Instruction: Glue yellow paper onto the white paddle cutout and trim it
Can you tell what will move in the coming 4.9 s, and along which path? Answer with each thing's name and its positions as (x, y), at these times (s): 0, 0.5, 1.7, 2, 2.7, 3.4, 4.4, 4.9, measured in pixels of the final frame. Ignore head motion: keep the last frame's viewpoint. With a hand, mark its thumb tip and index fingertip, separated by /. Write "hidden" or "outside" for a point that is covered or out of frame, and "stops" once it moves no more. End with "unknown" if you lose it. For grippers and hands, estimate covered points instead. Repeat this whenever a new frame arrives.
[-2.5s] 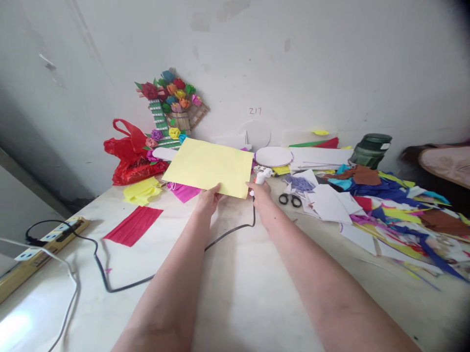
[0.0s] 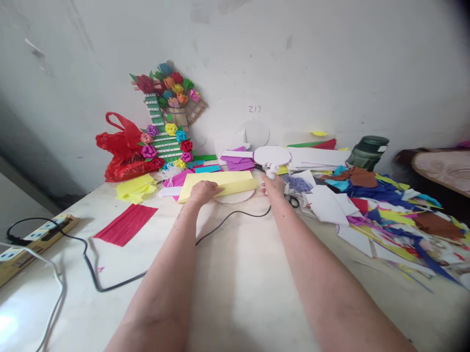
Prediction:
white hot glue gun: (271, 172) (258, 169) (241, 185) (240, 185) (244, 185) (253, 181) (248, 183) (256, 179)
right hand: (262, 174)/(264, 175) (252, 178)/(254, 182) (237, 193)/(245, 197) (235, 193)/(243, 197) (242, 193)/(252, 196) (250, 191)/(262, 196) (245, 191)/(258, 195) (252, 187)/(263, 190)

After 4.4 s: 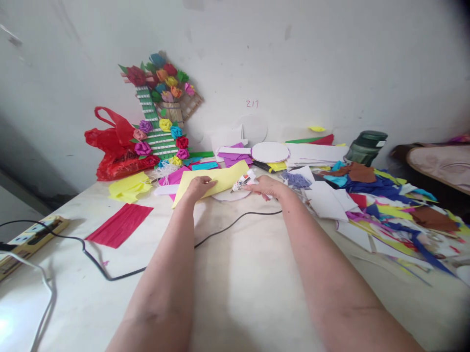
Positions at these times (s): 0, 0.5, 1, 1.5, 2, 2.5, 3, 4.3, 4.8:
white hot glue gun: (247, 180) (255, 176) (255, 177) (258, 173) (262, 155) (262, 155) (254, 164) (260, 166) (259, 167)
left hand: (217, 182)/(213, 186) (216, 182)/(213, 186) (216, 182)/(212, 186) (216, 182)/(212, 186) (221, 184)/(217, 190) (226, 186)/(227, 184) (236, 192)/(238, 185) (235, 184)/(231, 172) (240, 184)/(232, 172)
right hand: (243, 188)/(257, 192) (251, 184)/(262, 187) (250, 185)/(262, 192) (254, 181)/(266, 187) (261, 163)/(260, 169) (254, 165)/(255, 166) (245, 168)/(245, 170) (253, 167)/(254, 169) (251, 169)/(252, 171)

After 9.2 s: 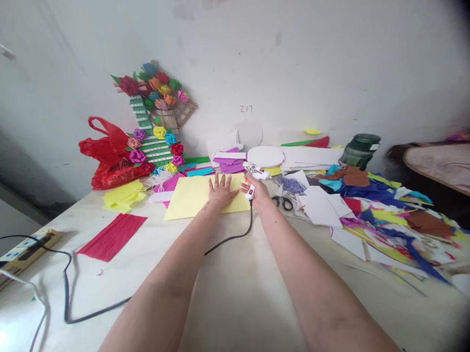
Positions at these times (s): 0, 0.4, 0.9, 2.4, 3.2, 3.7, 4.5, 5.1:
white hot glue gun: (255, 172) (253, 173) (246, 175) (253, 175) (249, 175) (254, 175) (252, 177) (248, 176)
left hand: (238, 189)/(230, 176) (230, 195)/(217, 181) (216, 200)/(202, 186) (235, 204)/(236, 197) (239, 205)/(229, 196) (244, 208)/(223, 197) (243, 212)/(225, 201) (228, 213)/(214, 196)
right hand: (247, 175)/(248, 176) (244, 177)/(245, 177) (238, 177)/(238, 180) (245, 178)/(245, 179) (241, 179)/(241, 179) (244, 177)/(245, 180) (243, 178)/(243, 183) (239, 178)/(239, 182)

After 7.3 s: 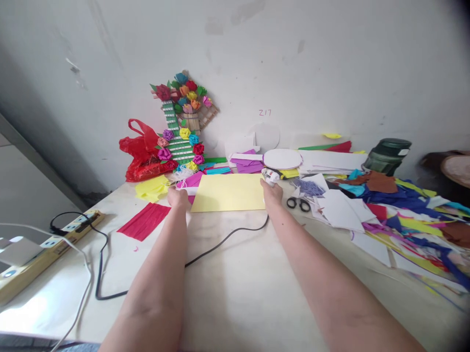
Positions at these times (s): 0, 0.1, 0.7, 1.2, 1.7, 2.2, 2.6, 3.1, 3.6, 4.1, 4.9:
yellow paper sheet: (230, 193) (230, 193) (232, 198) (227, 196) (224, 196) (224, 198) (224, 198) (219, 194) (226, 187) (232, 184) (231, 178)
white hot glue gun: (270, 176) (270, 176) (272, 177) (269, 174) (263, 175) (259, 177) (254, 180) (249, 179) (258, 173) (265, 171) (261, 174)
white paddle cutout: (191, 191) (191, 191) (189, 199) (186, 210) (193, 217) (195, 228) (195, 230) (195, 231) (192, 223) (207, 221) (215, 215)
left hand: (184, 191)/(177, 186) (183, 192)/(176, 188) (184, 187)/(177, 198) (198, 194)/(188, 204) (199, 197)/(189, 203) (223, 220)/(222, 197) (222, 225)/(224, 198) (226, 218)/(225, 199) (214, 211)/(217, 195) (216, 191)/(210, 198) (220, 179)/(213, 170)
right hand: (262, 181)/(264, 183) (262, 181)/(264, 183) (263, 181)/(266, 185) (262, 177)/(264, 180) (256, 178)/(259, 181) (251, 180)/(252, 182) (249, 183)/(248, 187) (244, 185)/(242, 187) (251, 178)/(250, 180) (257, 175)/(256, 175) (249, 184)/(252, 181)

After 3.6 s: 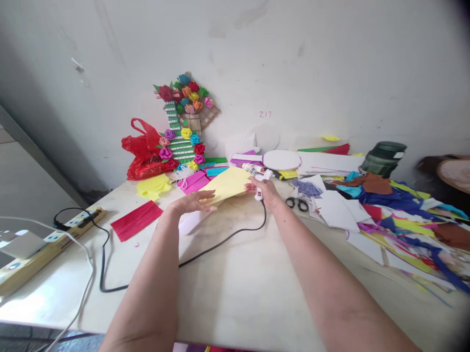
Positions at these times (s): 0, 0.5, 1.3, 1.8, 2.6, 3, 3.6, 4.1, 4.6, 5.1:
yellow paper sheet: (226, 186) (231, 183) (231, 177) (234, 175) (239, 179) (243, 176) (243, 179) stops
white hot glue gun: (257, 173) (264, 171) (260, 174) (266, 172) (271, 172) (276, 170) (282, 168) (278, 172) (276, 177) (268, 183)
white paddle cutout: (192, 220) (207, 218) (214, 212) (221, 210) (220, 212) (240, 213) (246, 214) (247, 215) stops
left hand: (214, 208)/(217, 193) (215, 190)/(210, 196) (220, 178)/(213, 170) (226, 193)/(228, 173) (225, 190)/(229, 177) (235, 190)/(232, 180) (237, 191)/(232, 181) (237, 191)/(233, 177) stops
right hand: (250, 178)/(249, 179) (256, 175)/(255, 175) (248, 183)/(251, 181) (254, 180)/(256, 178) (257, 179)/(259, 177) (263, 174)/(266, 173) (268, 171)/(270, 172) (265, 176)/(267, 176) (272, 187)/(273, 190) (264, 193)/(266, 196)

